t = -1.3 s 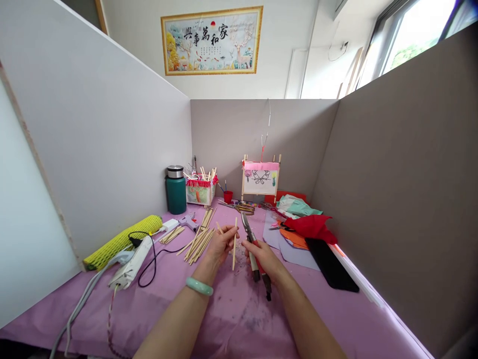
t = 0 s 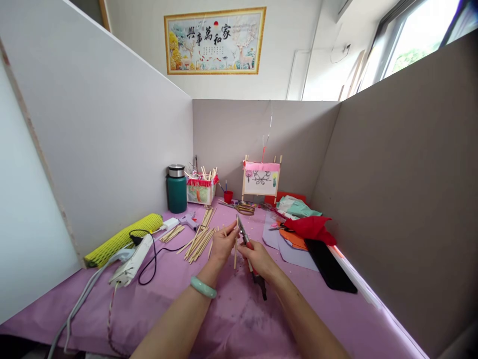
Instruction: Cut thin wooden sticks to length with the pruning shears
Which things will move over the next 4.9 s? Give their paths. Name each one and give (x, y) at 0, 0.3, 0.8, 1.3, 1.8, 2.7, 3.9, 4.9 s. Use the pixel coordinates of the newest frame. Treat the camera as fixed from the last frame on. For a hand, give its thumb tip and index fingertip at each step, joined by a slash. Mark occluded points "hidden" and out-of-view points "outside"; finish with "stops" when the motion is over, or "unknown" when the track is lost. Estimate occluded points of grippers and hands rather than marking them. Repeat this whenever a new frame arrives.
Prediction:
red-handled pruning shears: (248, 244) (247, 249) (256, 244) (248, 241) (247, 241) (247, 241) (248, 243) (257, 241)
thin wooden stick: (236, 243) (236, 246) (230, 244) (225, 248) (225, 248) (224, 247) (226, 246) (214, 224)
left hand: (240, 227)/(238, 220) (242, 228)/(240, 222) (238, 228)/(239, 222) (238, 229)/(236, 231) (237, 231)/(237, 227) (236, 230)/(234, 231) (237, 231)/(238, 224) (227, 216)/(226, 218)
right hand: (238, 246)/(241, 251) (239, 250)/(242, 254) (247, 246)/(247, 239) (252, 252)/(253, 239) (253, 254)/(252, 248) (252, 253)/(251, 244) (252, 253)/(251, 250) (254, 249)/(255, 239)

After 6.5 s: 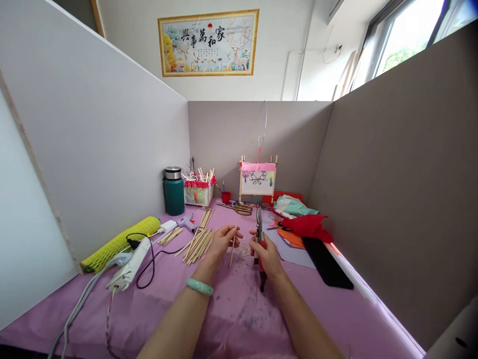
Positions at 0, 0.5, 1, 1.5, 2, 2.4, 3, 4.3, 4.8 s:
red-handled pruning shears: (260, 239) (261, 240) (250, 243) (247, 242) (246, 243) (246, 243) (245, 245) (245, 242) (247, 241)
right hand: (250, 240)/(250, 233) (251, 240)/(252, 236) (241, 244)/(240, 244) (236, 247)/(235, 246) (236, 247)/(236, 248) (239, 251)/(237, 249) (240, 252)/(238, 250) (251, 254)/(249, 244) (250, 252)/(248, 242)

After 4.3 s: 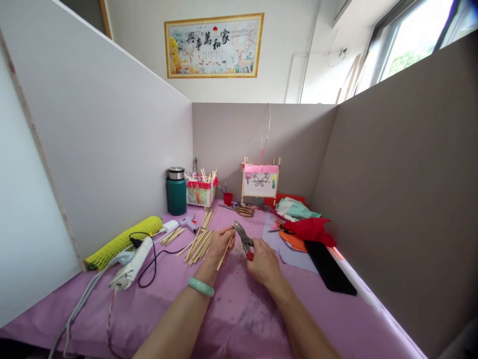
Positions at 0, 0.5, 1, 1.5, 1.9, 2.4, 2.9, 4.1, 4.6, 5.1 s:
thin wooden stick: (226, 250) (226, 249) (224, 249) (225, 249) (225, 250) (225, 249) (225, 249) (224, 248) (225, 248) (232, 233)
left hand: (238, 230)/(237, 235) (236, 231)/(237, 230) (236, 231)/(234, 235) (236, 231)/(238, 227) (237, 231)/(239, 231) (236, 232)/(238, 229) (236, 232)/(238, 230) (236, 229)/(238, 224) (239, 232)/(240, 229) (230, 223)/(230, 222)
right hand: (252, 256)/(250, 246) (252, 254)/(250, 244) (253, 256)/(250, 248) (252, 254)/(251, 246) (253, 256)/(250, 249) (252, 254)/(250, 248) (252, 255)/(251, 253) (253, 256)/(251, 245) (253, 256)/(252, 252) (245, 247)/(247, 247)

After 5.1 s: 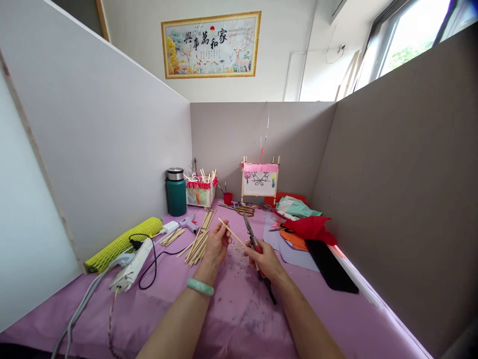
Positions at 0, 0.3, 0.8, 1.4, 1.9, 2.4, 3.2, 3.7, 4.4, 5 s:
red-handled pruning shears: (255, 244) (277, 242) (270, 240) (260, 242) (253, 246) stops
thin wooden stick: (232, 233) (247, 233) (243, 262) (234, 239) (236, 241) (241, 245) stops
left hand: (230, 224)/(230, 222) (239, 231)/(241, 228) (252, 251)/(256, 252) (237, 230)/(239, 233) (241, 231)/(240, 237) (246, 234)/(244, 240) (248, 236)/(244, 242) (248, 237)/(243, 243) (247, 237)/(244, 242) (248, 237)/(247, 242)
right hand: (246, 248)/(248, 247) (264, 235)/(268, 238) (258, 241)/(261, 241) (249, 244)/(252, 249) (242, 243)/(244, 251) (243, 240)/(244, 251) (246, 239)/(246, 253) (244, 254)/(246, 257) (248, 255)/(249, 257) (248, 254)/(248, 255)

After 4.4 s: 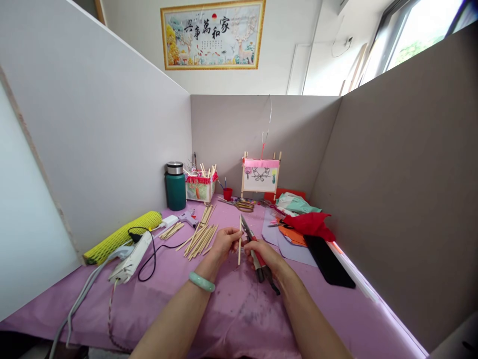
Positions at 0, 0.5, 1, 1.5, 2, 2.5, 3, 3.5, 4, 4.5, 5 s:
thin wooden stick: (240, 241) (241, 241) (241, 242) (242, 242) (241, 243) (239, 241) (231, 241) (229, 244) stops
left hand: (246, 232)/(243, 237) (247, 232)/(245, 236) (247, 231)/(243, 226) (248, 233)/(244, 220) (247, 234)/(243, 220) (244, 233)/(242, 220) (238, 233)/(242, 220) (241, 231)/(242, 226) (239, 232)/(238, 228) stops
right hand: (246, 249)/(247, 251) (246, 248)/(246, 250) (246, 248)/(244, 248) (247, 250)/(244, 249) (248, 253)/(245, 247) (248, 252)/(244, 246) (254, 248)/(254, 237) (254, 252)/(254, 240) (253, 253)/(254, 245) (256, 249)/(255, 243) (254, 253)/(254, 234)

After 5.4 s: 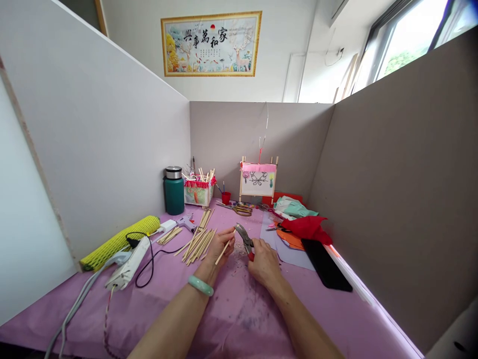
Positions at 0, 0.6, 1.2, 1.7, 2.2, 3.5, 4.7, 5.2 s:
red-handled pruning shears: (248, 243) (251, 243) (248, 243) (249, 244) (250, 244) (249, 245) (247, 242) (257, 239)
left hand: (237, 235)/(237, 232) (236, 235)/(239, 229) (237, 236)/(238, 230) (235, 235)/(237, 229) (236, 236)/(240, 227) (237, 235)/(239, 226) (236, 235)/(238, 227) (235, 233)/(237, 221)
right hand: (254, 258)/(250, 246) (254, 254)/(251, 245) (253, 256)/(250, 245) (252, 255)/(250, 243) (254, 255)/(251, 250) (254, 255)/(250, 249) (252, 255)/(250, 246) (251, 246)/(251, 232)

